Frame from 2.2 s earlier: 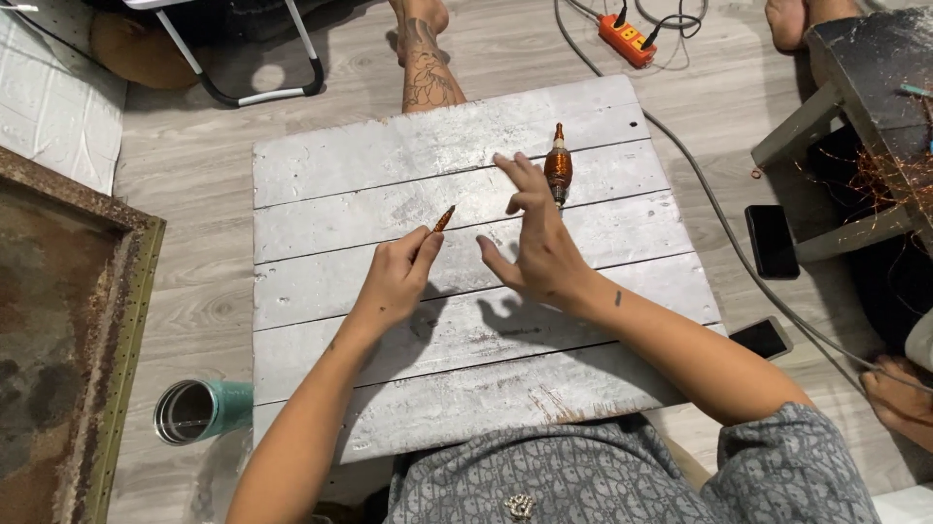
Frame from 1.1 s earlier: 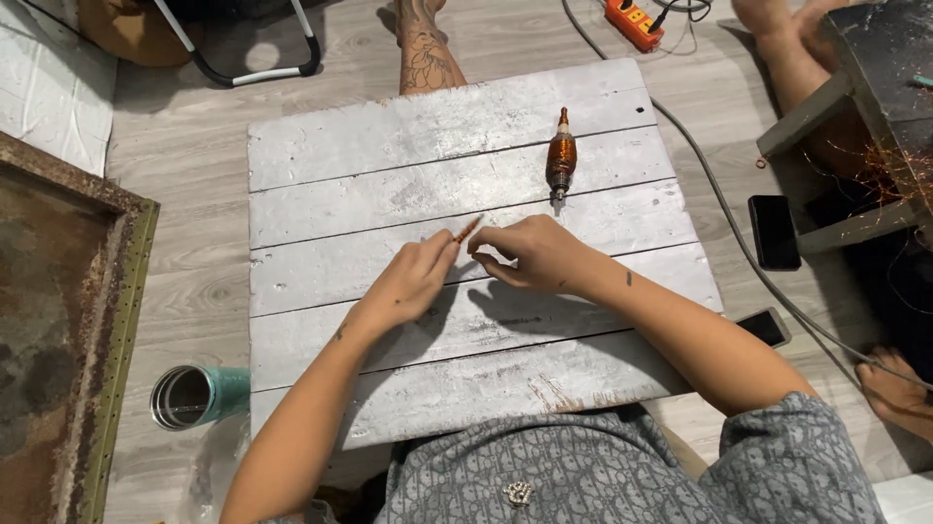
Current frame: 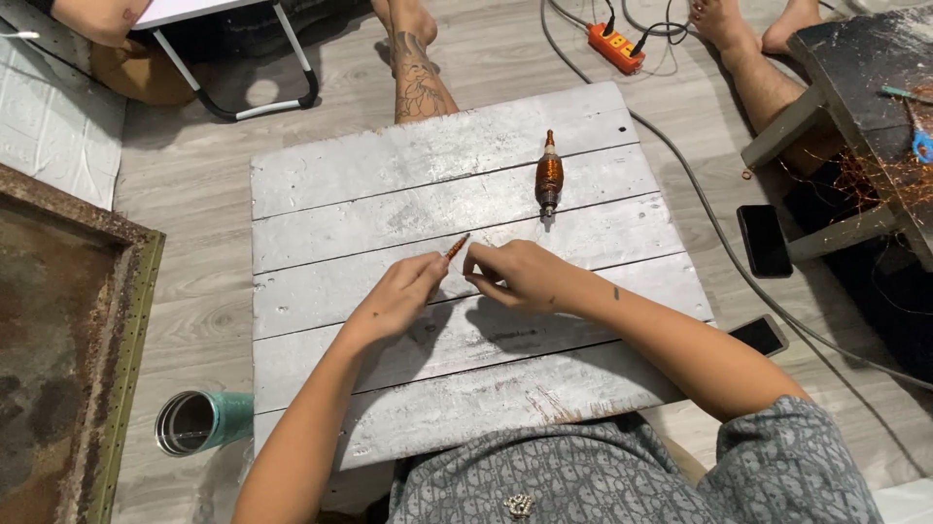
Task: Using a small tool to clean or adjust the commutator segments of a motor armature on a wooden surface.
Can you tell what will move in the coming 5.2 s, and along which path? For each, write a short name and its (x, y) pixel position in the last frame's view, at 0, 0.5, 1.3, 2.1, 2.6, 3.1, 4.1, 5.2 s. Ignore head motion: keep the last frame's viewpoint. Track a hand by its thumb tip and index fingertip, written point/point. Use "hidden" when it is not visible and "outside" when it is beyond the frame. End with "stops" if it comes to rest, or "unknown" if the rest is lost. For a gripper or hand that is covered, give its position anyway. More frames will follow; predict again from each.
thin rod tool wrapped in copper wire: (453, 249) (459, 285) hidden (485, 298) (465, 279) (443, 237) (405, 224) (418, 231)
left hand: (440, 260)/(437, 297) (452, 287)/(447, 309) (459, 280)/(452, 292) (479, 306)/(466, 326) (467, 283)/(443, 304) (437, 239)/(420, 283) (415, 226)/(412, 263) (442, 237)/(443, 245)
right hand: (476, 276)/(468, 270) (472, 275)/(472, 274) (487, 283)/(479, 273) (490, 282)/(491, 275) (481, 267)/(486, 264) (478, 278)/(465, 266) (477, 239)/(473, 235) (466, 252)/(465, 257)

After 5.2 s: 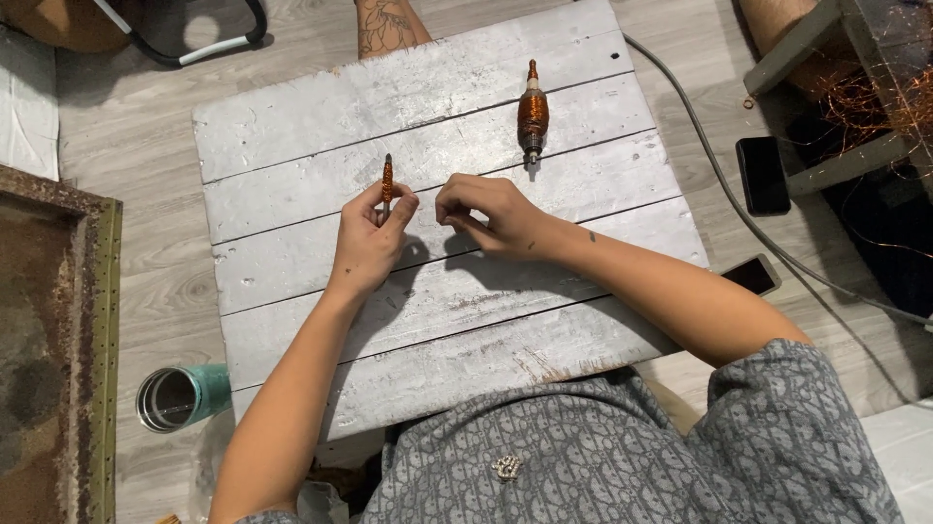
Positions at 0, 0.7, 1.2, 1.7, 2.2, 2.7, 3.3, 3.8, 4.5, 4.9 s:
thin rod tool wrapped in copper wire: (386, 188) (401, 218) (404, 206) (401, 200) (376, 184) (316, 162) (288, 170) (359, 214) (379, 201) (416, 207)
left hand: (414, 193)/(418, 202) (439, 223)/(440, 222) (436, 217)/(438, 225) (432, 211)/(434, 220) (399, 188)/(407, 203) (315, 168)/(347, 180) (285, 157)/(308, 171) (419, 236)/(408, 206) (419, 196)/(412, 204) (433, 218)/(428, 220)
right hand: (443, 209)/(442, 216) (446, 212)/(448, 215) (450, 206)/(446, 211) (434, 229)/(427, 230) (445, 207)/(447, 205) (458, 182)/(444, 161) (459, 176)/(454, 167) (459, 175)/(461, 175) (461, 198)/(462, 202) (458, 196)/(457, 199)

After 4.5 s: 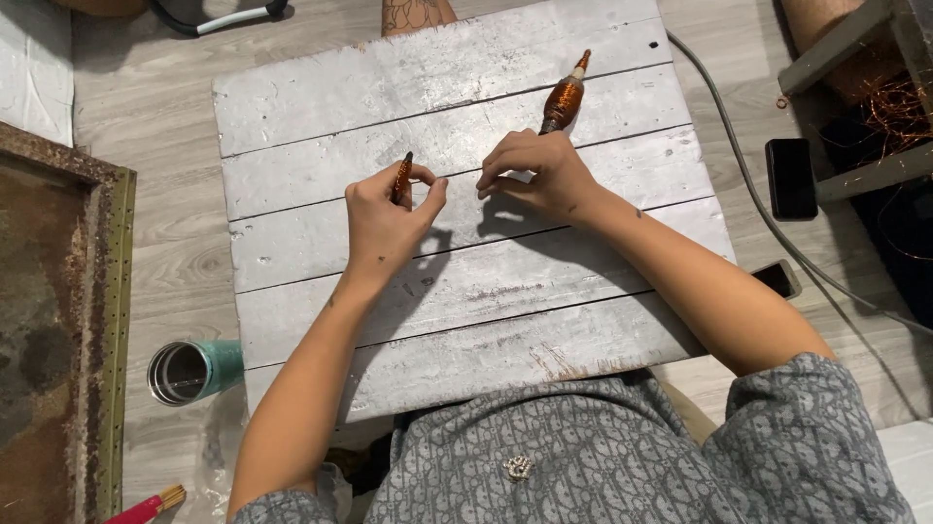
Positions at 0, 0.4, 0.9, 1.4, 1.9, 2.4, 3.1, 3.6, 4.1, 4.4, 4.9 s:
thin rod tool wrapped in copper wire: (401, 183) (438, 191) (409, 196) (427, 195) (444, 195) (449, 199) (358, 150) (303, 131) (296, 123) (407, 175) (432, 196)
left hand: (442, 179)/(434, 188) (454, 204)/(449, 206) (461, 225)/(449, 196) (459, 198)/(464, 194) (467, 209)/(474, 208) (468, 218)/(470, 219) (368, 158)/(382, 186) (302, 128)/(322, 170) (293, 125)/(315, 172) (416, 175)/(414, 204) (440, 198)/(426, 233)
right hand: (484, 183)/(485, 188) (482, 182)/(481, 184) (484, 179)/(487, 180) (482, 185)/(485, 186) (486, 191)/(483, 187) (486, 186)/(491, 191) (494, 180)/(468, 171) (474, 172)/(475, 178) (476, 164)/(477, 166) (449, 211)/(434, 152) (447, 224)/(438, 211)

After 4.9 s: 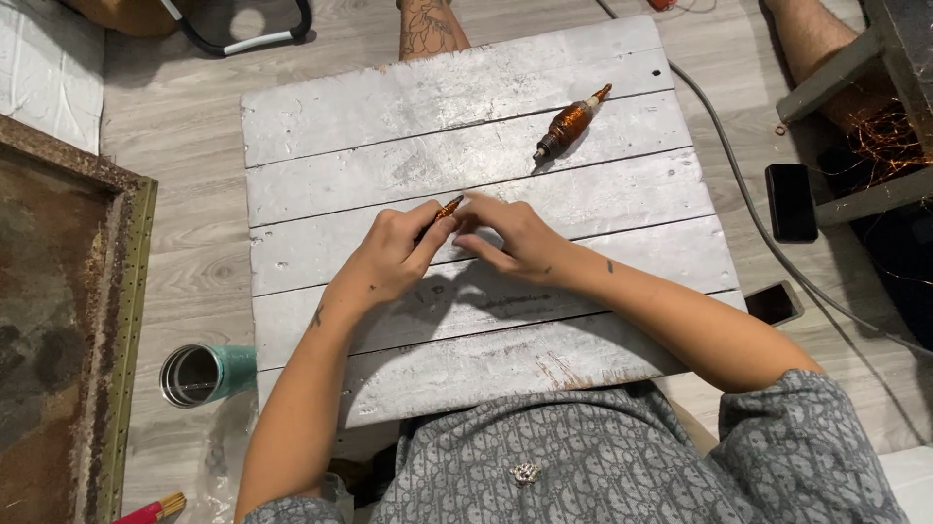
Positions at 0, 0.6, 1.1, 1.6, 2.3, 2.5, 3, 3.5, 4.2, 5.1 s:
thin rod tool wrapped in copper wire: (445, 211) (406, 190) (367, 172) (440, 222) (468, 259) (458, 251) (442, 212) (456, 218) (470, 251) (453, 192)
left hand: (452, 213)/(437, 246) (411, 191)/(408, 236) (370, 173)/(382, 214) (452, 230)/(441, 251) (456, 270)/(462, 272) (450, 250)/(455, 274) (433, 217)/(432, 244) (448, 231)/(450, 246) (457, 259)/(456, 283) (442, 206)/(452, 233)
right hand: (457, 238)/(449, 225) (473, 224)/(475, 237) (477, 220)/(471, 157) (465, 236)/(469, 250) (477, 227)/(472, 235) (492, 215)/(470, 223) (474, 225)/(467, 242) (482, 224)/(483, 233) (483, 218)/(482, 228) (488, 220)/(483, 227)

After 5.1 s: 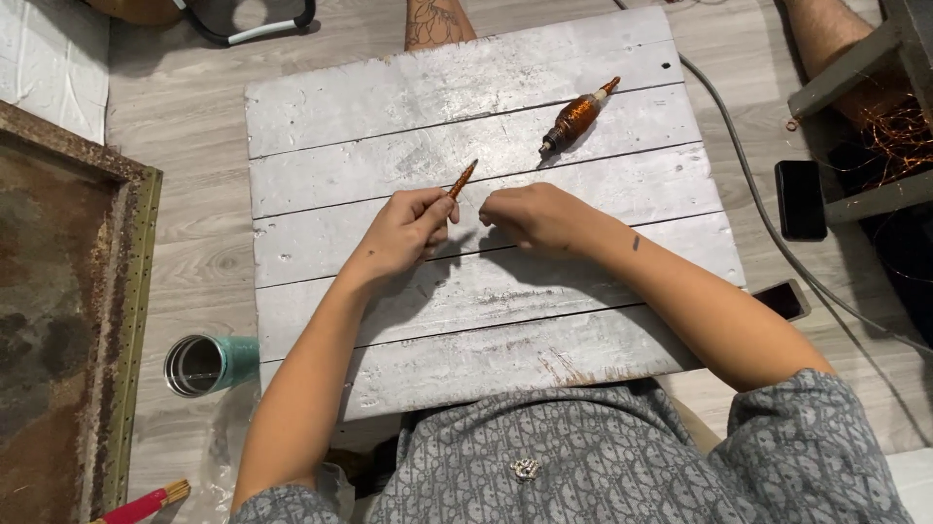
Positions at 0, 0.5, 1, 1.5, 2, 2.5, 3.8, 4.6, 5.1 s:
thin rod tool wrapped in copper wire: (458, 185) (464, 202) (475, 230) (493, 253) (454, 193) (449, 198) (259, 124) (263, 121) (240, 124)
copper-wound motor armature: (577, 118) (577, 118) (577, 118) (577, 118) (577, 118) (551, 151) (558, 150) (547, 170) (542, 176)
left hand: (447, 199)/(456, 227) (454, 214)/(467, 239) (466, 236)/(468, 265) (477, 258)/(484, 282) (459, 201)/(454, 227) (457, 206)/(449, 220) (259, 123)/(290, 161) (260, 122)/(291, 167) (242, 129)/(273, 169)
right hand: (493, 213)/(487, 220) (482, 218)/(491, 223) (488, 214)/(493, 216) (489, 195)/(486, 205) (482, 216)/(472, 222) (560, 173)/(519, 124) (568, 175)/(538, 123) (563, 184)/(529, 157) (555, 176)/(528, 164)

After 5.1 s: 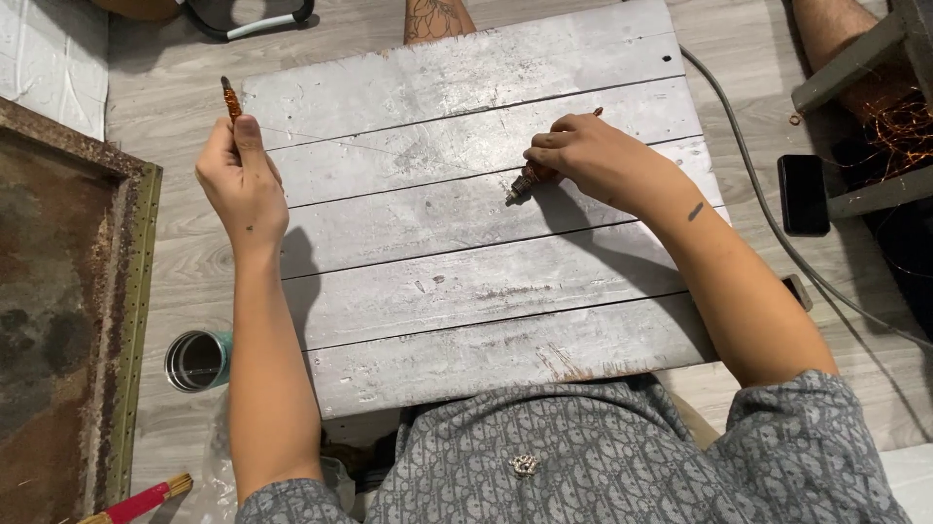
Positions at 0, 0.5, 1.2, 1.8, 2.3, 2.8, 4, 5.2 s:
thin rod tool wrapped in copper wire: (233, 108) (169, 13) (199, 184) (436, 161) (494, 233) (471, 179) (487, 228) (467, 173)
copper-wound motor armature: (544, 166) (535, 194) (571, 108) (584, 114) stops
left hand: (236, 113)/(268, 156) (174, 34)/(216, 92) (200, 188)/(223, 237) (436, 162)/(432, 191) (487, 233)/(467, 260) (461, 193)/(462, 218) (470, 236)/(477, 253) (457, 185)/(458, 210)
right hand: (557, 167)/(529, 154) (550, 202)/(514, 199) (550, 136)/(572, 86) (556, 126)/(519, 71) (498, 203)/(492, 204) (493, 198)/(483, 199) (501, 185)/(493, 187) (503, 208)/(473, 204)

